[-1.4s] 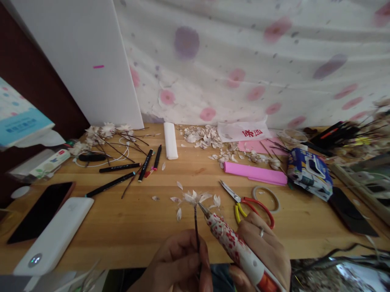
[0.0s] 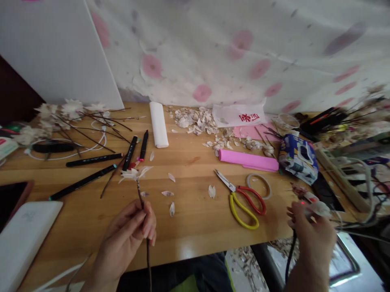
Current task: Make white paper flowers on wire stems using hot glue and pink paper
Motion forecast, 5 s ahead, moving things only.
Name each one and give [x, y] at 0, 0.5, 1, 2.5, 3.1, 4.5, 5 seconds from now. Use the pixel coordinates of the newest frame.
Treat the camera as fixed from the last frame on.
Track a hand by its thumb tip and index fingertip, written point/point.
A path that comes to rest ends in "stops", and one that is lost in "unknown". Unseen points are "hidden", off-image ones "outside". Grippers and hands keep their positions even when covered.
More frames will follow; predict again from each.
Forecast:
white paper flower on wire stem: [136, 177] [124, 174] [115, 182] [121, 183] [129, 183] [189, 208] [191, 210]
white paper petal: [210, 191] [210, 191] [210, 191] [208, 194] [209, 196] [203, 215] [203, 211]
left hand: [143, 212]/[147, 214] [136, 207]/[137, 206] [126, 218]/[128, 213] [133, 226]/[132, 221] [140, 223]/[140, 220] [189, 266]/[194, 270] [192, 266]/[196, 275]

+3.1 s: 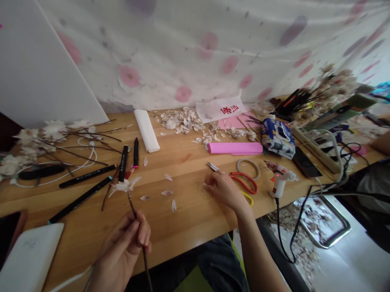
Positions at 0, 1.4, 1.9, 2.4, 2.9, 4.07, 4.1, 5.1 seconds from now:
white paper flower on wire stem: [127, 188] [185, 196] [188, 198] [188, 195] [182, 192] stops
white paper petal: [205, 187] [201, 206] [205, 204] [207, 197] hidden hidden hidden hidden
left hand: [144, 221]/[144, 220] [192, 242]/[198, 246] [195, 242]/[201, 250] [193, 239]/[197, 246] [187, 233]/[193, 239] [202, 232]/[200, 243] [202, 232]/[200, 244] [195, 233]/[197, 244]
right hand: [206, 185]/[208, 186] [193, 196]/[196, 199] [196, 192]/[197, 194] [198, 191]/[195, 195] [197, 191]/[204, 189] [192, 199]/[188, 204] [192, 199]/[188, 205] [189, 202]/[184, 207]

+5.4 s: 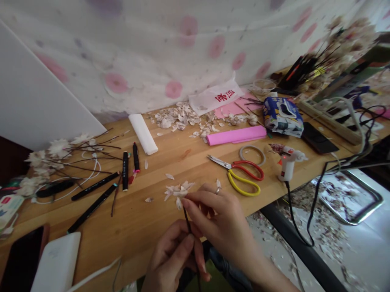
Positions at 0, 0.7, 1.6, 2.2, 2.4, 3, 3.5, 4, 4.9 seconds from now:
white paper flower on wire stem: [180, 193] [183, 195] [181, 197] [183, 201] [184, 202] [187, 216] [177, 221] [181, 215] [171, 218]
left hand: [192, 233]/[198, 241] [192, 238]/[201, 244] [193, 241]/[203, 248] [198, 237]/[204, 245] [197, 232]/[204, 244] [188, 233]/[194, 238] [168, 225]/[178, 215] [168, 219]/[179, 216] [163, 218]/[171, 214]
right hand: [184, 200]/[180, 206] [182, 201]/[182, 213] [182, 202]/[184, 216] [185, 206]/[184, 219] [190, 210]/[189, 221] [188, 228]/[190, 230] [195, 217]/[191, 213] [200, 201]/[192, 217] [199, 193]/[199, 202]

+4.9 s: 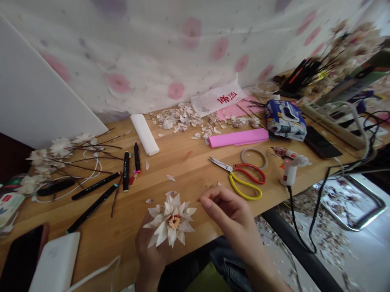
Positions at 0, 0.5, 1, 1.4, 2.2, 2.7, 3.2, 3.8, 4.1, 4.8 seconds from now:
white paper flower on wire stem: [171, 221] [179, 207] [182, 213] [175, 223] [171, 210] [173, 210] [172, 194] [162, 192] [176, 192] [171, 189]
white hot glue gun with red pattern: [292, 164] [292, 164] [293, 161] [330, 167] [294, 168] stops
left hand: [163, 221]/[171, 217] [159, 216]/[176, 212] [167, 218]/[184, 216] [166, 221]/[178, 210] [173, 216]/[176, 218] [172, 220]/[177, 217] [191, 218]/[196, 218] [179, 226]/[186, 225] [188, 229]/[198, 238] [184, 221]/[190, 222]
right hand: [201, 197]/[201, 205] [293, 174]/[335, 172] [275, 160]/[281, 167] [306, 162]/[304, 167] [295, 172]/[326, 172] [198, 203]/[186, 203] [239, 197]/[228, 226] [219, 179]/[213, 188] [180, 208]/[189, 220] [230, 165]/[227, 182]

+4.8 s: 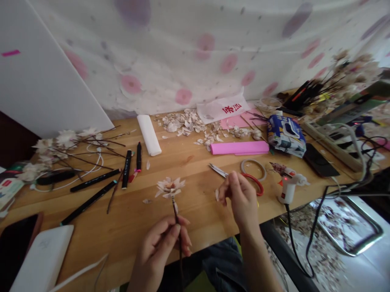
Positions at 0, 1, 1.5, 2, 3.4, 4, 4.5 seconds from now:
white paper flower on wire stem: [171, 191] [160, 174] [167, 184] [124, 198] [203, 197] [210, 204] [85, 183]
left hand: [181, 223]/[187, 225] [190, 201]/[190, 206] [196, 209]/[196, 206] [181, 207]/[182, 216] [199, 217]/[203, 240] [207, 221]/[206, 248] [117, 194]/[121, 209]
right hand: [230, 173]/[226, 189] [212, 197]/[210, 207] [194, 211]/[189, 231] [200, 209]/[198, 221] [200, 205]/[203, 214] [265, 185]/[245, 208] [308, 174]/[279, 207]

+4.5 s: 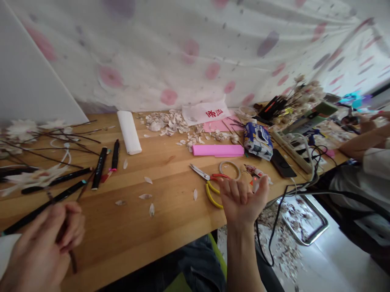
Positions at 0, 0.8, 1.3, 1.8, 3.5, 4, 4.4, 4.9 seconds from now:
white paper flower on wire stem: [40, 181] [147, 175] [114, 167] [137, 169] [148, 174] [143, 139] [149, 132] [158, 139]
white hot glue gun with red pattern: [260, 178] [260, 178] [260, 178] [260, 178] hidden hidden hidden [206, 192]
left hand: [82, 194]/[86, 211] [174, 198]/[162, 215] [146, 185]/[150, 188] [163, 200]/[158, 188] [144, 171]/[145, 173] [137, 150]/[150, 160] [151, 153]/[159, 164] [160, 161]/[170, 177]
right hand: [267, 172]/[245, 202] [204, 188]/[165, 185] [233, 203]/[227, 203] [236, 203]/[225, 208] unknown

